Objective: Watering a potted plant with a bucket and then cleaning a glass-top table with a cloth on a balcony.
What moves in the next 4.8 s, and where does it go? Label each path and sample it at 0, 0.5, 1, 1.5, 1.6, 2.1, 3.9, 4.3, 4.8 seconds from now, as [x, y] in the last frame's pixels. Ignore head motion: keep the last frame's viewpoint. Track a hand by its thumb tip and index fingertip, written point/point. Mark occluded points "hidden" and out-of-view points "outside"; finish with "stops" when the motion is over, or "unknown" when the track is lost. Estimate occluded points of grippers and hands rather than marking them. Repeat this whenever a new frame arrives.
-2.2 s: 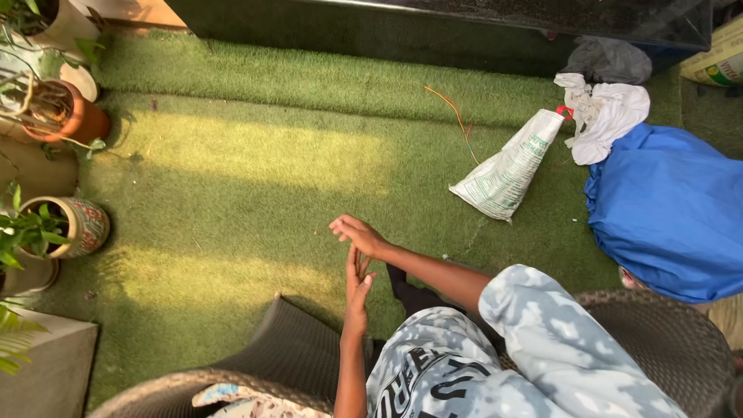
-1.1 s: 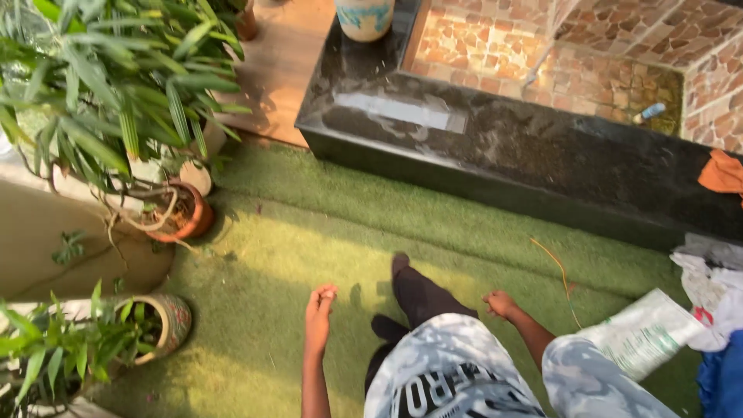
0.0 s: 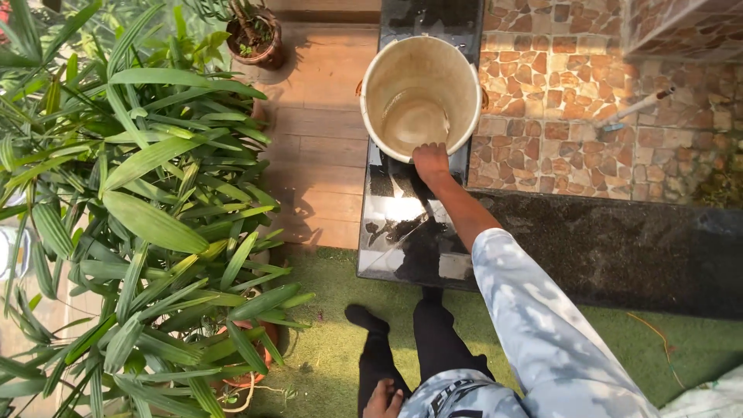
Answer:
white bucket with orange handle: [420, 100] [457, 216] [465, 272] [450, 259] [448, 255] [441, 258] [395, 302] [410, 242] [424, 216]
left hand: [400, 392]/[389, 380] [327, 340]/[325, 326] [345, 347]/[346, 323] [354, 353]/[352, 333] [357, 358]/[353, 338] [389, 337]/[368, 305] [352, 349]/[365, 338] [295, 302]/[314, 292] [259, 264]/[278, 258]
right hand: [421, 158]/[421, 158] [442, 294]/[437, 285] [415, 346]/[420, 344] [395, 345]/[407, 342] [401, 345]/[411, 343] [517, 315]/[519, 317] outside [350, 358]/[324, 356] [363, 315]/[373, 272]

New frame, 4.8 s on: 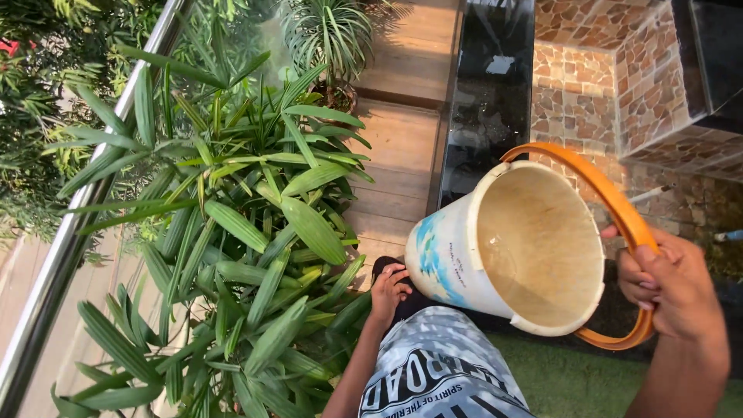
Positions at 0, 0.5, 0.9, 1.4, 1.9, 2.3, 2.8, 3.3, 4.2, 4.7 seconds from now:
white bucket with orange handle: [511, 250] [515, 75] outside outside outside outside outside outside outside outside
left hand: [389, 269]/[402, 268] [407, 171]/[415, 180] [399, 71]/[407, 83] outside outside outside outside outside outside outside
right hand: [649, 247]/[611, 235] [548, 64]/[542, 70] outside outside outside outside outside outside outside outside

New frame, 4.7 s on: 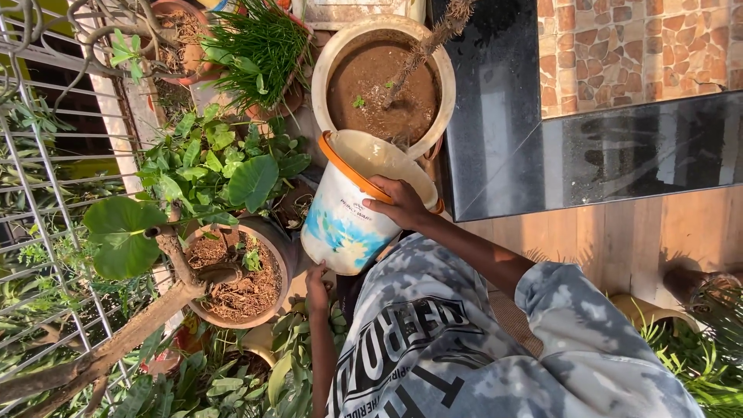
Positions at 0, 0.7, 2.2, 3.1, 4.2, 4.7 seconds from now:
left hand: [321, 262]/[327, 270] [322, 268]/[326, 277] [314, 268]/[318, 277] [312, 266]/[314, 275] [310, 255]/[312, 266] [306, 255]/[311, 262]
right hand: [366, 204]/[364, 192] [368, 210]/[367, 197] [362, 213]/[362, 197] [357, 213]/[357, 186] [351, 209]/[354, 182] [345, 219]/[350, 189]

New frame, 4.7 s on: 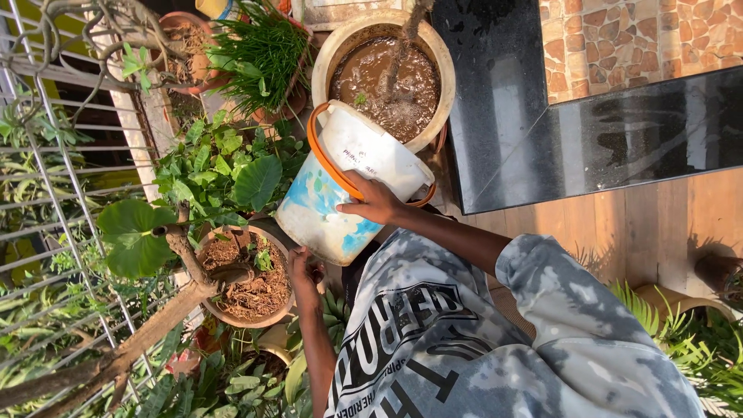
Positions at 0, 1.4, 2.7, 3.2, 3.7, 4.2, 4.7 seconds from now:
white bucket with orange handle: [348, 186] [511, 317] [718, 375] outside outside outside outside
left hand: [303, 247]/[308, 254] [328, 248]/[324, 250] [426, 270]/[424, 273] [504, 229]/[497, 229] outside outside outside
right hand: [339, 209]/[344, 180] [547, 361]/[547, 356] outside outside outside outside outside

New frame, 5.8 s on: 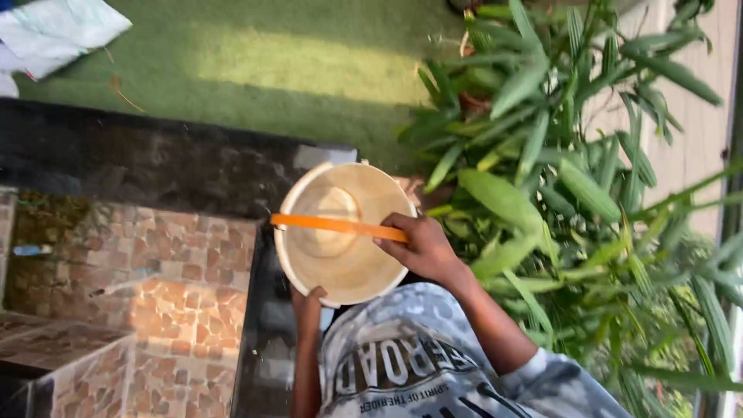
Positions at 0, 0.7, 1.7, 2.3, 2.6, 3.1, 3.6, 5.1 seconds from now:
white bucket with orange handle: [345, 232] [356, 29] outside outside outside outside outside outside
left hand: [321, 291]/[307, 273] [329, 113]/[315, 104] outside outside outside outside outside outside
right hand: [377, 243]/[382, 234] outside outside outside outside outside outside outside

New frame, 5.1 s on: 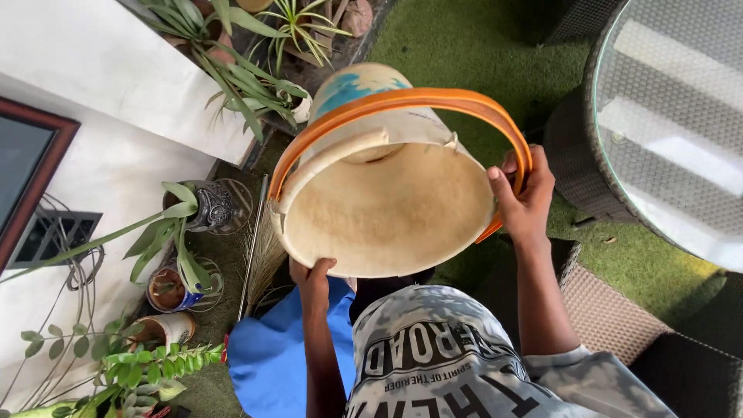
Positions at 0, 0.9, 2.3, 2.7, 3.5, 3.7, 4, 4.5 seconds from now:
white bucket with orange handle: [383, 180] outside outside outside outside outside outside outside
left hand: [330, 261]/[313, 239] outside outside outside outside [226, 1]/outside [225, 4]/outside [214, 3]/outside
right hand: [489, 173]/[508, 174] outside outside outside outside outside outside outside

